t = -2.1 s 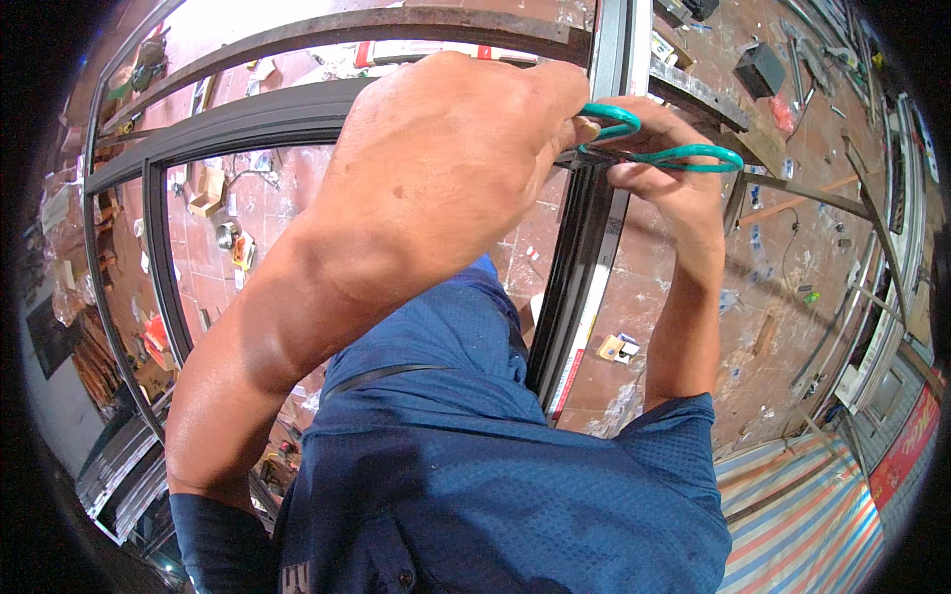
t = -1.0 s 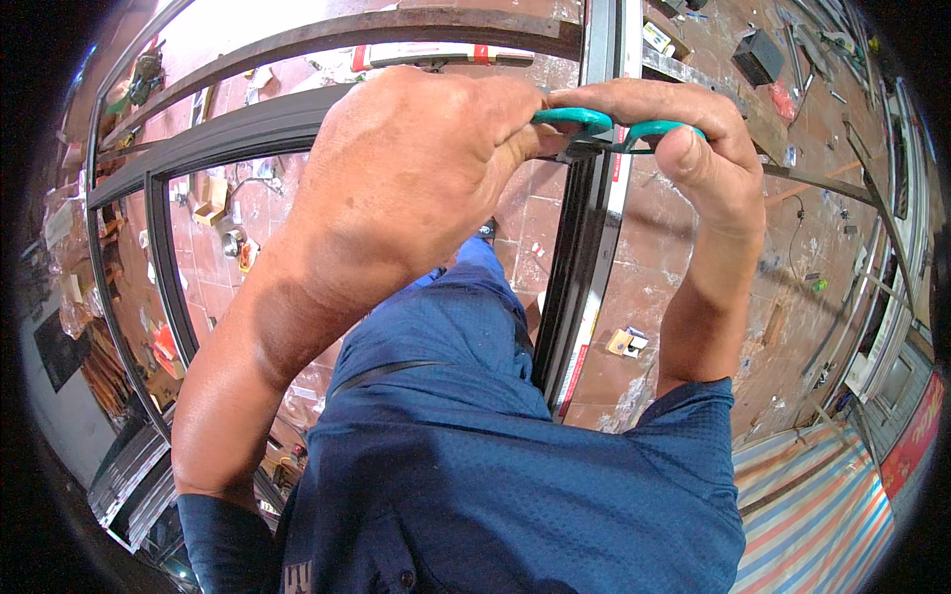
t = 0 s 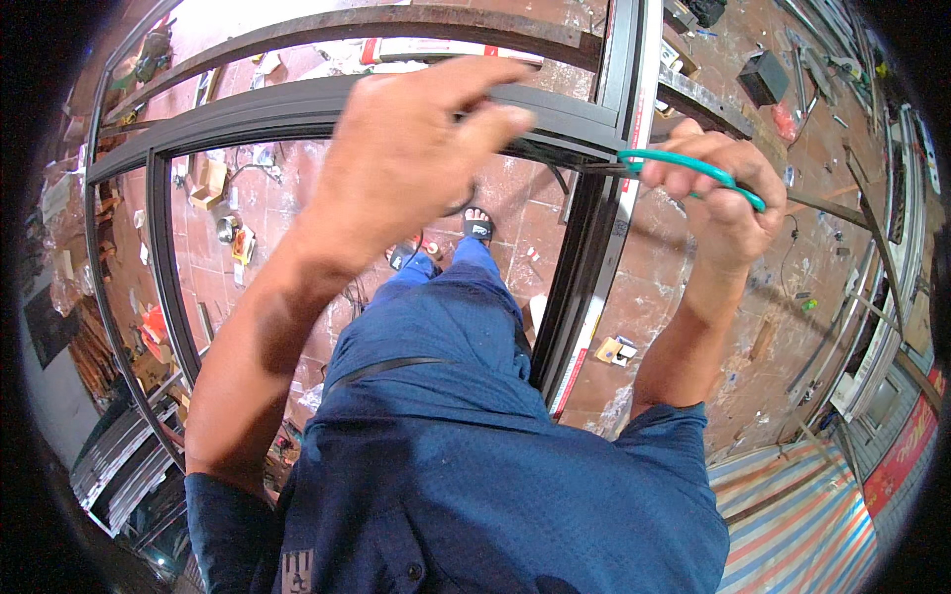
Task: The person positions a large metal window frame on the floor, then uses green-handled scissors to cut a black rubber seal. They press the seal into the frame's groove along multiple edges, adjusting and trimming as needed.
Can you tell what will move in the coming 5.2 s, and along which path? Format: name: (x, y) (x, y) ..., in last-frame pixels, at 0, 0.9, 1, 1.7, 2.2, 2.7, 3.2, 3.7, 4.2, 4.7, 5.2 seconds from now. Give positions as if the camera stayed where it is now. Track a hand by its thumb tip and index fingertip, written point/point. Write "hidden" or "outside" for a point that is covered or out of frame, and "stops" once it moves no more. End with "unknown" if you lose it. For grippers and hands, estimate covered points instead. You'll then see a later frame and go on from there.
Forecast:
green-handled scissors: (654, 165) (669, 177) (662, 168) (617, 140) (639, 153) (648, 155) (630, 135) (596, 157) (604, 158) (598, 156) (590, 151)
black rubber seal strip: (453, 211) (381, 289) (390, 284) hidden hidden hidden hidden hidden hidden hidden hidden
left hand: (506, 120)/(511, 81) (399, 247)/(404, 235) (411, 241)/(418, 224) (559, 133)/(559, 110) (584, 165)/(598, 128) (614, 175)/(600, 151) (555, 129)/(551, 106) (534, 161)/(509, 146) (547, 155)/(523, 137) (531, 145)/(516, 131) (525, 134)/(514, 127)
right hand: (723, 205)/(701, 179) (774, 207)/(720, 162) (753, 191)/(698, 144) (696, 139)/(636, 114) (678, 145)/(632, 113) (691, 141)/(648, 127) (719, 109)/(641, 74) (715, 155)/(659, 144) (715, 168)/(662, 158) stops

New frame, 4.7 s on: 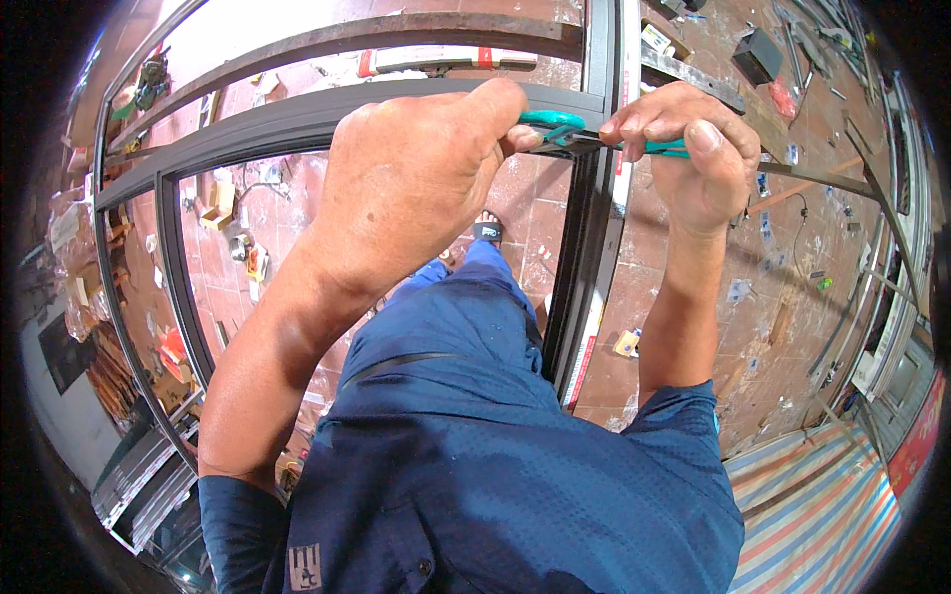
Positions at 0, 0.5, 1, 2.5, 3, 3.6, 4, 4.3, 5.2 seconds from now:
green-handled scissors: (580, 135) (571, 131) (607, 128) (618, 123) (649, 144) (489, 120) (335, 305) (328, 313) hidden
black rubber seal strip: hidden hidden hidden (199, 313) (342, 362) (348, 338) (360, 313) (355, 295) (346, 323)
left hand: (513, 132)/(498, 120) (506, 121)/(495, 117) (540, 121)/(529, 111) (152, 227)/(155, 216) (342, 335)/(341, 336) (351, 286)/(377, 286) (315, 264)/(345, 280) (310, 285)/(329, 301) (340, 399)/(339, 407)
right hand: (701, 136)/(646, 129) (703, 133)/(647, 130) (669, 104)/(628, 87) (643, 128)/(628, 125) (743, 144)/(714, 149) (649, 132)/(573, 111) (402, 280)/(408, 237) (460, 232)/(481, 191) (658, 288)/(638, 300)

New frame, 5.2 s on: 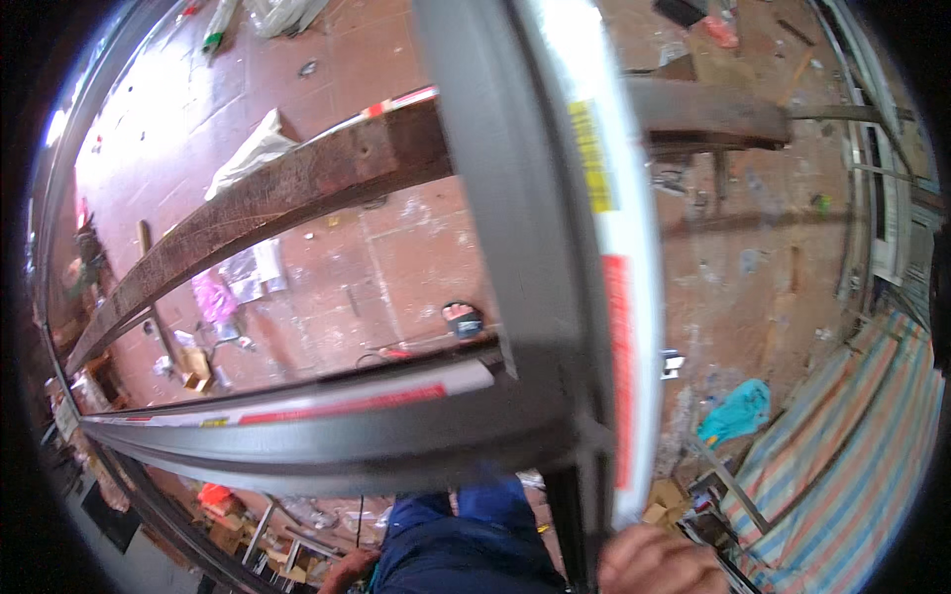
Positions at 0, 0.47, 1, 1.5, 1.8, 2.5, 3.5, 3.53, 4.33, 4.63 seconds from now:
green-handled scissors: hidden hidden hidden hidden hidden (387, 519) (363, 533) (364, 531) (365, 532) (318, 515)
left hand: (380, 556)/(382, 559) (374, 534)/(375, 542) (368, 522)/(374, 525) (367, 526)/(372, 524) (371, 521)/(375, 518) (395, 520)/(400, 518) (372, 529)/(390, 530) (374, 529)/(392, 530) (372, 525)/(390, 527) (324, 508)/(345, 501)
right hand: outside (565, 579)/(573, 580) (439, 534)/(452, 478) (456, 487)/(553, 410) (458, 491)/(510, 435) (370, 472)/(408, 401) (216, 457)/(174, 416) (213, 457)/(171, 417) (175, 453)/(152, 427) (196, 499)/(196, 491)

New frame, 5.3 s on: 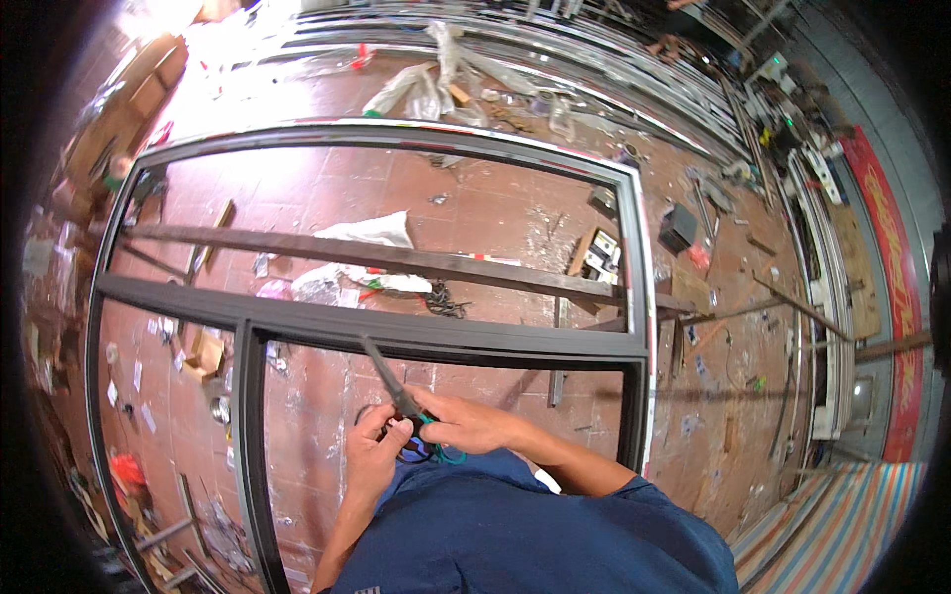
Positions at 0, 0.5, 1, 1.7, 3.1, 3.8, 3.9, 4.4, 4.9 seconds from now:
green-handled scissors: (409, 410) (631, 231) (632, 216) (633, 199) stops
black rubber seal strip: (389, 431) (418, 397) (388, 478) (412, 439) (368, 469) (436, 428) (453, 421) (503, 422) (505, 405)
left hand: (405, 422)/(408, 408) (405, 412)/(409, 410) (376, 490)/(379, 485) (369, 496)/(332, 426) (337, 489)/(337, 486) (388, 453)/(389, 460) (403, 445)/(402, 449) (488, 431)/(481, 422) (488, 422)/(482, 406)
right hand: (427, 434)/(394, 385) (625, 245)/(632, 222) (593, 193)/(611, 182) (465, 401)/(463, 397) (412, 462)/(417, 427) (481, 400)/(482, 396) (503, 393)/(502, 390) (569, 381)/(563, 384) (564, 377)/(562, 380)

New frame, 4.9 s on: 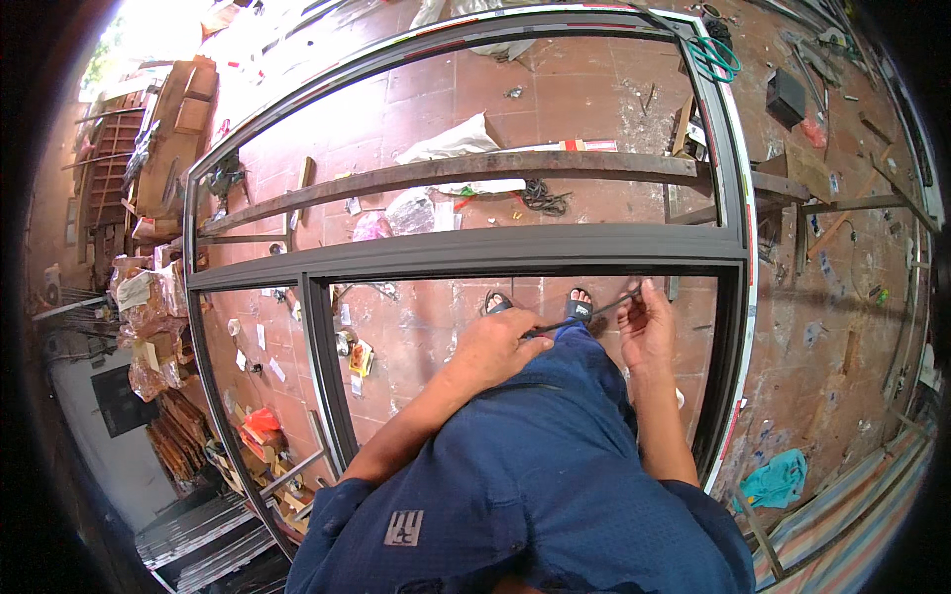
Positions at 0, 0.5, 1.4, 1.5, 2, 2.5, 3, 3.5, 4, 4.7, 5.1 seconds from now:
black rubber seal strip: (572, 319) (545, 303) (575, 308) (577, 309) (442, 308) (468, 335) (470, 349) (460, 352) (420, 364) (440, 352) (496, 335)
left hand: (547, 342)/(543, 323) (518, 312)/(502, 277) (552, 319)/(541, 277) (559, 321)/(549, 280) (401, 319)/(382, 290) (470, 374)/(467, 363) (471, 384)/(466, 374) (461, 383)/(456, 372) (426, 394)/(424, 387) (417, 377)/(422, 378) (474, 348)/(474, 343)
right hand: (647, 282)/(645, 286) (608, 290)/(608, 291) (629, 296)/(629, 302) (633, 294)/(633, 300) (540, 322)/(542, 324) (515, 324)/(530, 323) (501, 332)/(522, 317) (450, 338)/(472, 319) (348, 338)/(362, 318) (454, 361)/(469, 368) (525, 324)/(516, 316)

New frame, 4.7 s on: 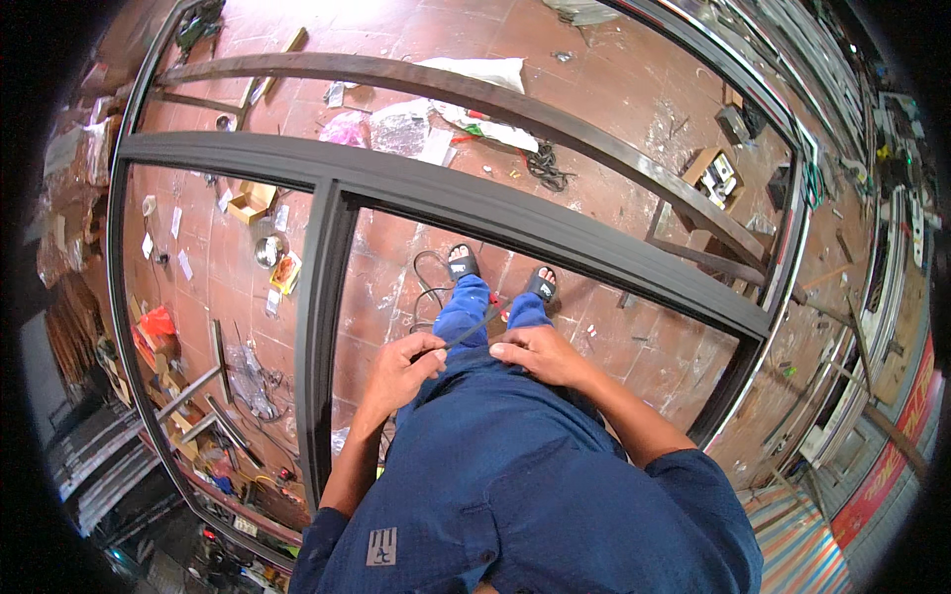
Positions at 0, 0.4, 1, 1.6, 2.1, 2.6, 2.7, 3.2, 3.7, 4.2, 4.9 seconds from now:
black rubber seal strip: (475, 328) (562, 332) (602, 348) (648, 367) (605, 362) (660, 335) (666, 330) (659, 308) (652, 310) (643, 295) (663, 297)
left hand: (442, 354)/(443, 353) (542, 344)/(537, 336) (594, 362)/(585, 352) (629, 373)/(635, 353) (549, 372)/(547, 357) (623, 338)/(621, 329) (639, 325)/(635, 317) (637, 283)/(631, 276) (632, 305)/(631, 296) (631, 297)/(626, 289) (630, 291)/(628, 283)
right hand: (497, 346)/(501, 353) (592, 328)/(582, 316) (632, 327)/(619, 329) (676, 367)/(667, 359) (681, 356)/(676, 345) (705, 324)/(700, 327) (709, 324)/(703, 326) (708, 322)/(703, 315) (717, 327)/(701, 320) (707, 308)/(688, 303) (718, 318)/(708, 315)

